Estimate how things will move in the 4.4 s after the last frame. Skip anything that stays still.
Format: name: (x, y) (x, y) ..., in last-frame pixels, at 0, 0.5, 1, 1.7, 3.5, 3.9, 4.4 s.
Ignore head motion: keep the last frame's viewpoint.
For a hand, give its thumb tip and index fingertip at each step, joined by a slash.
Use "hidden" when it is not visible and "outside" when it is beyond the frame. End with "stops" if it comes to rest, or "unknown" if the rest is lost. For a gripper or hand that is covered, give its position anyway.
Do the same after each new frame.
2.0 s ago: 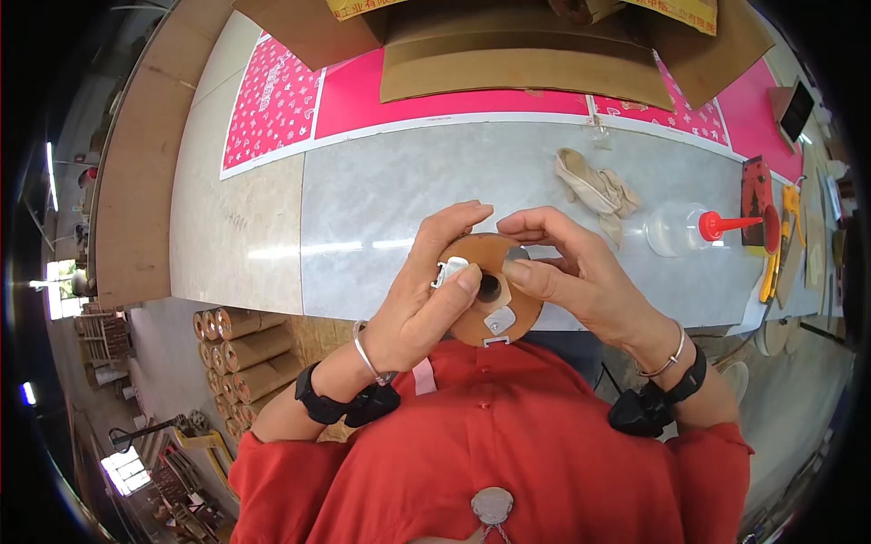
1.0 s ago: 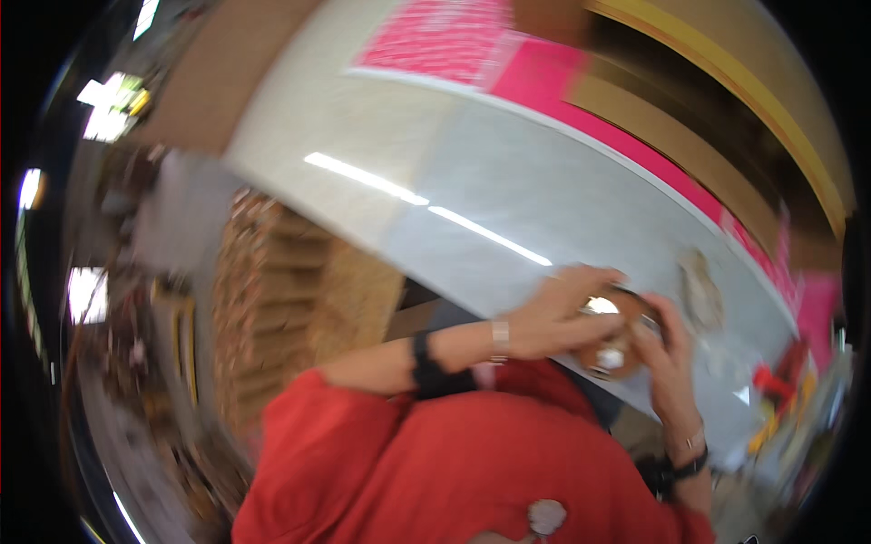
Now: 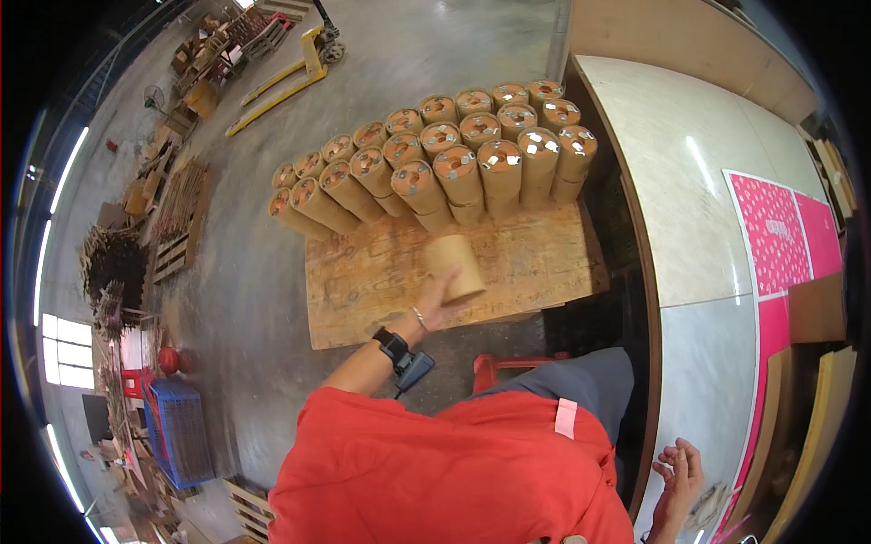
wooden cylinder in cardboard sleeve: (455, 268) (399, 226) hidden hidden hidden hidden hidden
wooden cylinder with metal rails and green label: hidden hidden hidden hidden (728, 457) (707, 439) (698, 451)
brown cardboard sleeve: hidden hidden hidden hidden (770, 462) (756, 449) (757, 447)
beige cloth rag: (708, 506) (708, 506) (708, 506) (708, 506) (708, 506) (708, 506) (711, 484)
left hand: (456, 266)/(458, 268) (373, 220)/(395, 239) (400, 240)/(411, 248) (641, 312)/(638, 305) (743, 440)/(762, 407) (670, 455)/(720, 410) (666, 468)/(712, 428)
right hand: (684, 448)/(680, 440) (668, 440)/(665, 435) (699, 444)/(694, 445) (767, 469)/(771, 479) (765, 487)/(753, 494) (747, 477)/(733, 481) (697, 482)/(714, 485)

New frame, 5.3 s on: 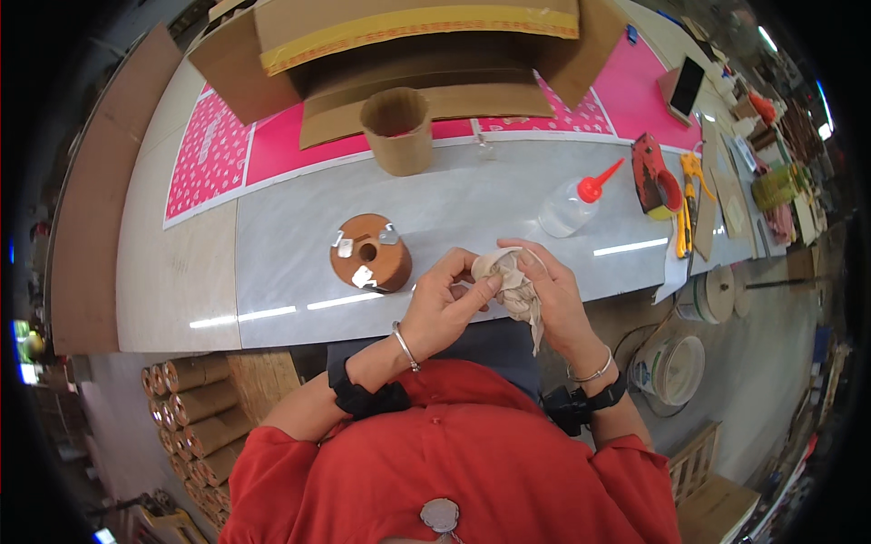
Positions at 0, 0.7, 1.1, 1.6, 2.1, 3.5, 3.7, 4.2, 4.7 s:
beige cloth rag: (512, 284) (544, 272) (530, 283) (526, 281) (538, 291) (568, 292) (563, 289) (572, 295) (615, 277)
left hand: (495, 282)/(491, 272) (506, 265)/(509, 269) (493, 258)/(501, 259) (512, 286)/(514, 269) (515, 287)/(531, 290) (546, 282)/(544, 292) (547, 280)/(548, 286) (547, 283)/(530, 245) (557, 244)/(535, 180)
right hand: (523, 253)/(502, 241) (559, 272)/(548, 238) (546, 299)/(538, 257) (548, 280)/(532, 261) (549, 300)/(544, 238) (585, 278)/(574, 259) (580, 277)/(563, 253) (582, 287)/(564, 263) (625, 263)/(613, 250)

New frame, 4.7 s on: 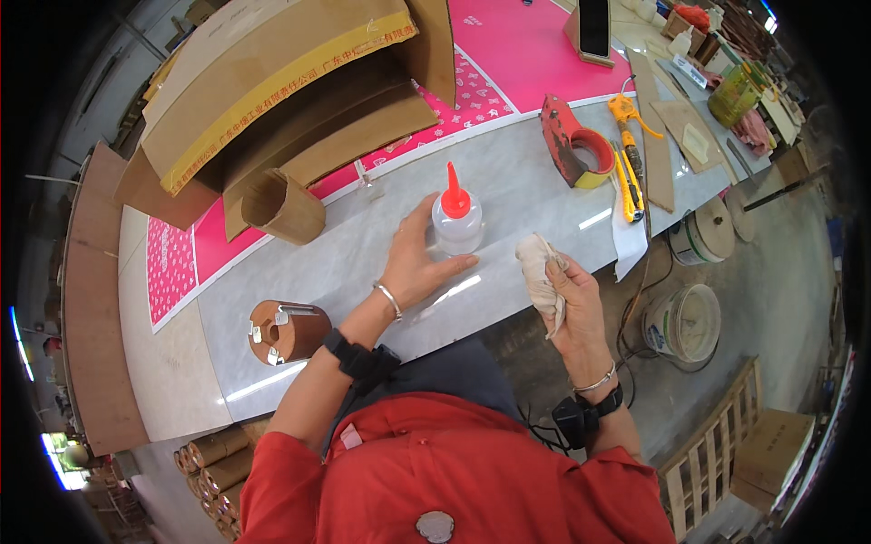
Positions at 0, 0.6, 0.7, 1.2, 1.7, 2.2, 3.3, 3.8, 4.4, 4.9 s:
beige cloth rag: (542, 277) (552, 264) (549, 265) (544, 267) (542, 267) (566, 262) (271, 331) (269, 293) (274, 300) (296, 338)
clear squeeze bottle with red nozzle: (457, 222) (425, 234) (425, 236) (420, 239) (414, 236) (436, 237) (441, 226) stops
left hand: (472, 260)/(433, 200) (403, 255)/(413, 204) (395, 255)/(412, 203) (378, 254)/(406, 207) (374, 255)/(399, 208) (427, 260)/(420, 211) (342, 343)/(294, 294) (347, 347)/(295, 298) (347, 345)/(292, 296) (361, 352)/(306, 302)
right hand: (549, 258)/(536, 247) (561, 251)/(549, 245) (561, 253)/(548, 246) (555, 252)/(542, 242) (551, 251)/(538, 242) (573, 245)/(560, 227) (294, 334)/(267, 326) (295, 303)/(257, 294) (294, 304)/(268, 297) (310, 339)/(284, 331)

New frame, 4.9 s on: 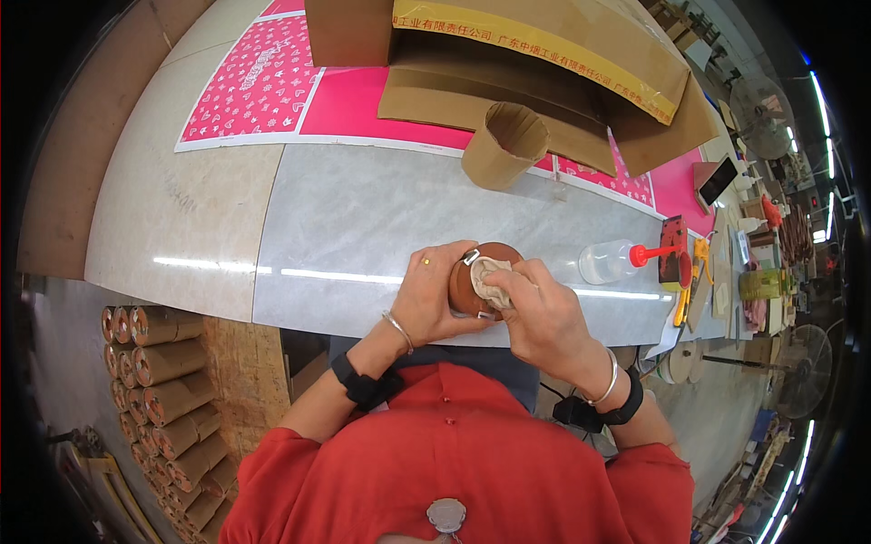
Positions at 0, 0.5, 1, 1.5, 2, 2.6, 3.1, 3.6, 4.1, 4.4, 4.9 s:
wooden cylinder with metal rails and green label: (483, 280) (489, 275) (517, 279) (524, 277) (518, 281) (511, 278) (531, 275) (529, 275) (511, 284) (500, 274) (503, 266)
beige cloth rag: (490, 282) (507, 276) (548, 330) (540, 330) (547, 326) (541, 248) (482, 270) (476, 271) (540, 242) (574, 246) (453, 279)
left hand: (489, 318)/(473, 244) (486, 315)/(462, 240) (489, 311)/(523, 263) (510, 293)/(511, 268) (492, 307)/(493, 227) (479, 311)/(453, 240) (482, 309)/(482, 245) (485, 308)/(461, 239) (485, 315)/(468, 249) (478, 302)/(450, 235) (470, 294)/(462, 240)
right hand: (501, 290)/(489, 269) (517, 297)/(506, 275) (552, 333)/(551, 314) (544, 332)/(540, 312) (548, 321)/(549, 305) (531, 265)/(537, 238) (508, 280)/(507, 258) (489, 286)/(489, 266) (515, 269)/(520, 247) (561, 252)/(568, 234) (470, 283)/(468, 261)

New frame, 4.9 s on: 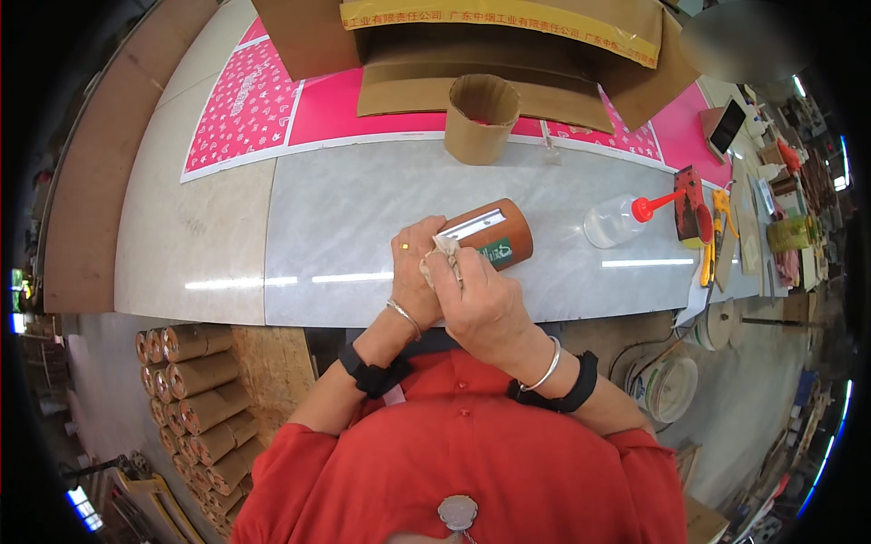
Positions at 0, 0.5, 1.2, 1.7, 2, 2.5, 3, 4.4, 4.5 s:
wooden cylinder with metal rails and green label: (486, 239) (491, 239) (482, 246) (488, 230) (472, 236) (510, 243) (515, 244) (484, 235) (483, 226)
beige cloth rag: (441, 260) (464, 228) (511, 217) (456, 251) (494, 227) (469, 247) (544, 221) (416, 243) (417, 239)
left hand: (472, 274)/(451, 221) (477, 286)/(446, 225) (484, 288)/(447, 222) (469, 272)/(447, 216) (474, 279)/(435, 217) (476, 293)/(464, 236) (507, 287)/(500, 213) (481, 287)/(458, 220) (481, 287)/(455, 219)
right hand: (460, 262)/(453, 239) (486, 245)/(480, 220) (522, 224)/(522, 203) (478, 258)/(475, 235) (486, 246)/(487, 225) (473, 257)/(469, 241) (550, 209)/(548, 196) (439, 268)/(424, 246) (443, 247)/(431, 225)

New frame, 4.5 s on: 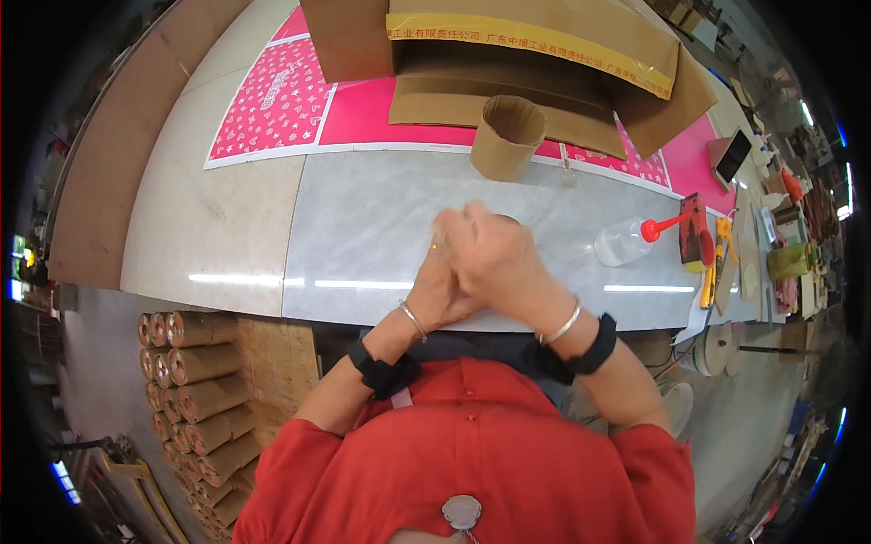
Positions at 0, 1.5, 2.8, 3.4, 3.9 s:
wooden cylinder with metal rails and green label: (501, 234) (560, 272) (526, 279) stops
brown cardboard sleeve: (508, 137) (516, 137) (427, 251) (419, 261) (424, 275)
beige cloth rag: (442, 239) (582, 223) stops
left hand: (495, 292)/(476, 225) (494, 165)/(515, 123) (390, 254)/(400, 240) (397, 277)/(405, 259) (406, 301)/(411, 266)
right hand: (466, 249)/(458, 227) (600, 286)/(570, 260) (538, 305)/(554, 251) (541, 295)/(550, 248) (536, 296)/(544, 251)

